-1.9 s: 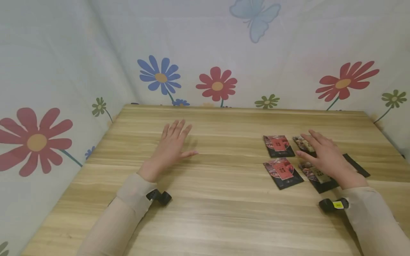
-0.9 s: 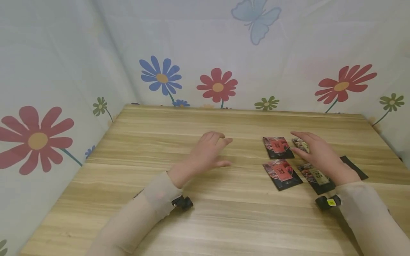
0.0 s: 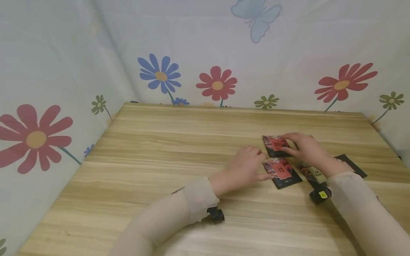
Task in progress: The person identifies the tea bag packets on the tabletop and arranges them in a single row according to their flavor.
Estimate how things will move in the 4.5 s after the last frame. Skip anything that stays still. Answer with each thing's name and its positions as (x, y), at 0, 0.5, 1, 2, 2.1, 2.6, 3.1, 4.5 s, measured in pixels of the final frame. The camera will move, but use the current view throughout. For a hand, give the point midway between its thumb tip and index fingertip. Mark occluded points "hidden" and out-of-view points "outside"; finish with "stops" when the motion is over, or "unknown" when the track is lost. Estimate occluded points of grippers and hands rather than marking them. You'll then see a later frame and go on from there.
black tea packet with red label: (282, 173) (282, 173) (282, 172) (281, 172) (280, 172) (275, 172) (266, 172) (236, 165)
left hand: (264, 166) (275, 171) (279, 175) (277, 175) (276, 176) (271, 176) (263, 175) (235, 169)

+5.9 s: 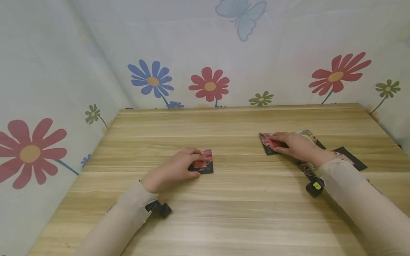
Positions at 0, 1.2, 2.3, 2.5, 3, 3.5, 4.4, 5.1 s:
black tea packet with red label: (201, 161) (187, 159) stops
black tea packet with red label: (274, 144) (274, 144) (274, 144) (274, 144) (273, 144) (269, 146) (257, 149) (247, 153)
left hand: (200, 165) (185, 163) (193, 163) stops
right hand: (266, 142) (266, 142) (265, 142) (265, 143) (262, 143) (258, 145) (247, 149) (237, 153)

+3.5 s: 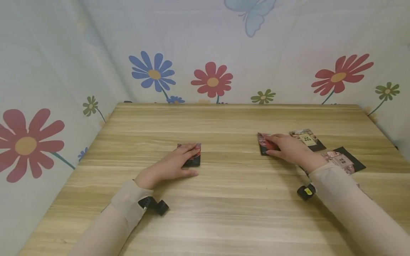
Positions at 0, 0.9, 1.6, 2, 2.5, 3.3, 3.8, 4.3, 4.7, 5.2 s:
black tea packet with red label: (271, 144) (260, 147) (249, 151) (244, 152) (234, 153) (222, 155) (215, 155) stops
right hand: (260, 143) (249, 147) (239, 151) (233, 153) (224, 154) (211, 156) (205, 156) (202, 156) (203, 155) (222, 150)

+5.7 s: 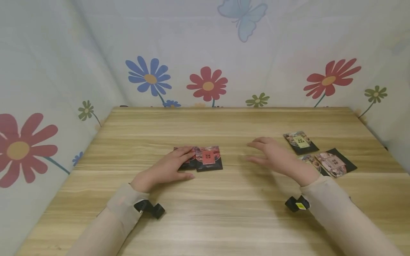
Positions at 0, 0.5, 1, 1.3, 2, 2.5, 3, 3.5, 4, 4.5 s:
black tea packet with yellow label: (311, 169) (311, 169) (311, 169) (311, 169) (309, 170) (304, 169) (299, 168) (291, 167) (282, 166) (274, 165)
right hand: (242, 151) (260, 154) (294, 168) (300, 172) (295, 170) (291, 169) (286, 168) (279, 167) (270, 165) (263, 164)

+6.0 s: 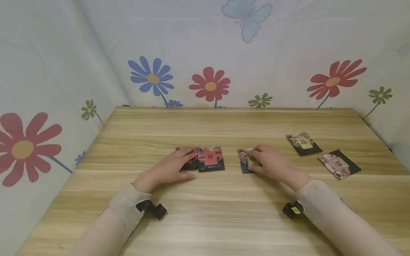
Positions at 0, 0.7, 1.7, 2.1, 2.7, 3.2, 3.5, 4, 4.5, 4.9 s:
black tea packet with yellow label: (252, 161) (242, 159) (236, 158) stops
right hand: (242, 159) (232, 157) (225, 156) (225, 156) (232, 152) (245, 144) (255, 140) (273, 138) (287, 139) (292, 140)

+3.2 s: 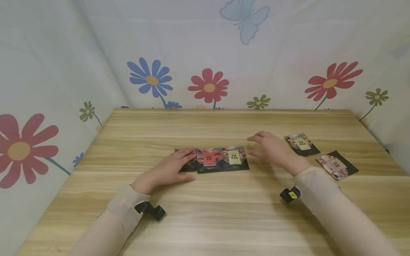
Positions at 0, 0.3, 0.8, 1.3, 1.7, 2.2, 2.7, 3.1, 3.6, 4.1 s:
black tea packet with yellow label: (302, 144) (302, 144) (302, 144) (302, 144) (302, 144) (301, 145) (300, 145) (298, 146) (295, 147) (289, 149)
right hand: (243, 145) (253, 141) (272, 140) (285, 141) (290, 141) (291, 142) (290, 143) (288, 145) (285, 146) (279, 148)

